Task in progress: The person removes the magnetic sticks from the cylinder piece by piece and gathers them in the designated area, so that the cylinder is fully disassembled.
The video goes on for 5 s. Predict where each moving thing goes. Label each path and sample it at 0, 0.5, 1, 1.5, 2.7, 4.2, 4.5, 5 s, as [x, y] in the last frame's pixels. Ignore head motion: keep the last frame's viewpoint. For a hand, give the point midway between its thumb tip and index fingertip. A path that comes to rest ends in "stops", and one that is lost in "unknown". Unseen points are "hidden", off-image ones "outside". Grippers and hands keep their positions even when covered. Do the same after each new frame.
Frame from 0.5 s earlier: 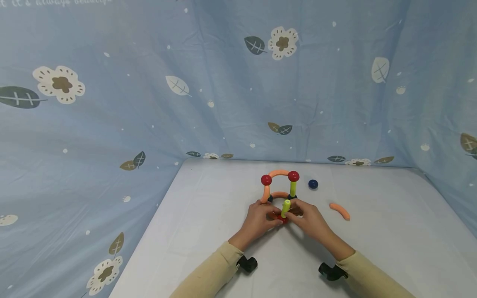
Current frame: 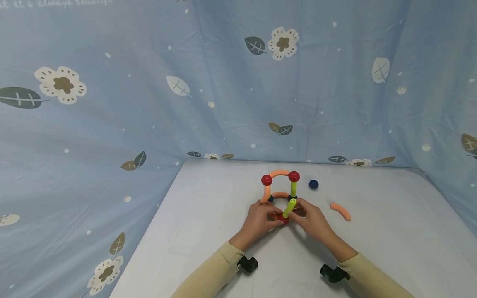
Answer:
lime green straight magnetic stick: [289, 208] [290, 209] [291, 208] [290, 210] [297, 206] [337, 202] [346, 202] [357, 207]
right hand: [288, 212] [289, 213] [290, 212] [289, 214] [292, 214] [339, 207] [349, 207] [362, 213]

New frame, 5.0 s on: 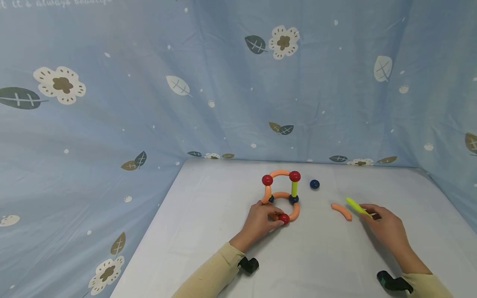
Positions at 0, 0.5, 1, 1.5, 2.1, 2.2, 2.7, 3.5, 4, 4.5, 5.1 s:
lime green straight magnetic stick: [359, 208] [363, 212] stops
orange curved magnetic stick: [268, 195] [268, 195] [268, 195] [268, 195] [268, 195] [268, 195] [268, 195] [268, 196] [272, 199] [274, 202] [280, 206]
orange curved magnetic stick: [280, 172] [280, 172] [280, 172] [280, 172] [280, 172] [280, 172] [280, 172] [281, 173] [278, 173] [275, 175] [269, 178]
red magnetic ball: [268, 180] [268, 180] [268, 180] [268, 180] [268, 180] [268, 180] [268, 180] [268, 182] [269, 185] [269, 188] [271, 193]
left hand: [284, 220] [283, 220] [283, 220] [280, 219] [262, 211] [260, 209] [262, 203] [265, 202] [265, 205] [266, 206] [266, 212]
right hand: [364, 213] [369, 216] [370, 215] [365, 211] [337, 213] [331, 215] [309, 219] [296, 219] [295, 216] stops

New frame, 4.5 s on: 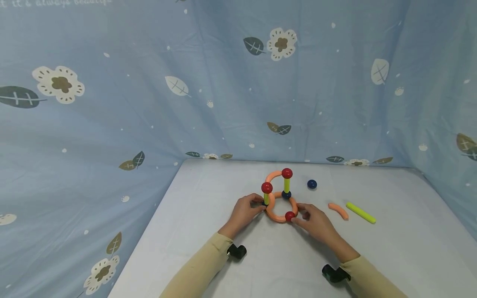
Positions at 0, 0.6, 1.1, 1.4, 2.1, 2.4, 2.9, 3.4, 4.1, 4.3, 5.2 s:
orange curved magnetic stick: [272, 201] [277, 205] stops
orange curved magnetic stick: [273, 175] [267, 178] [263, 182] stops
red magnetic ball: [267, 188] [269, 193] stops
left hand: [264, 206] [264, 212] [264, 216] [264, 217] [263, 217] [261, 216] [254, 208] [254, 199] [267, 197] stops
right hand: [294, 215] [295, 214] [293, 208] [291, 207] [293, 207] [296, 209] [294, 208] [289, 209] [281, 207] [279, 206] [274, 203]

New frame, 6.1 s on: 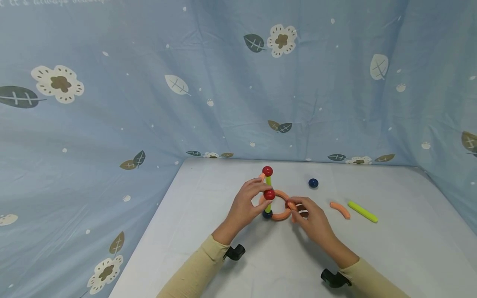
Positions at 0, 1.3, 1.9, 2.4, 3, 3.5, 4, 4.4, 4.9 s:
orange curved magnetic stick: [293, 209] [337, 218] [338, 217] [338, 217] hidden hidden hidden [340, 219] [340, 219]
right hand: [289, 208] [333, 219] [336, 219] [336, 219] [331, 215] [324, 215] [307, 211] [290, 206] [273, 197]

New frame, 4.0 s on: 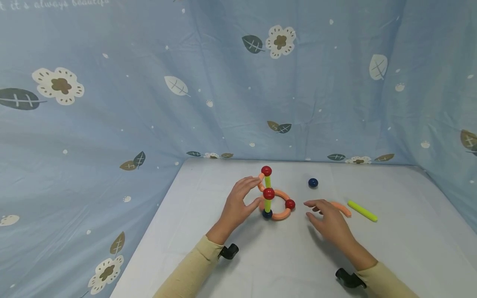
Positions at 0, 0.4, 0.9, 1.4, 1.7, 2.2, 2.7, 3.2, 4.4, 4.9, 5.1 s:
left hand: [260, 191] [258, 188] [260, 188] [262, 190] [262, 190] [263, 190] [264, 191] [263, 189] [267, 172] stops
right hand: [306, 211] [290, 206] [272, 197] stops

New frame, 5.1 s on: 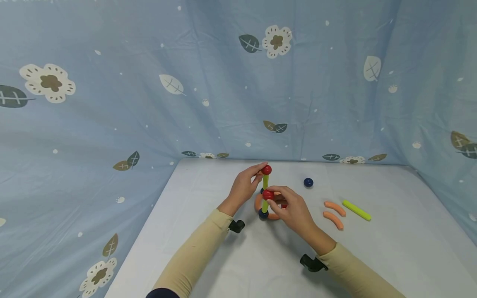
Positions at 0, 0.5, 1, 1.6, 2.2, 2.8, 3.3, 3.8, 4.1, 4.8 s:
red magnetic ball: [268, 195] [268, 195] [268, 195] [265, 193] [264, 195] [265, 195] [267, 194] [285, 193] [299, 185] [299, 182]
left hand: [264, 170] [259, 172] [248, 180] [254, 199] [262, 207] stops
right hand: [266, 197] [266, 197] [265, 197] [263, 196] [262, 197] [262, 197] [266, 197] [284, 194] [298, 187] [299, 185]

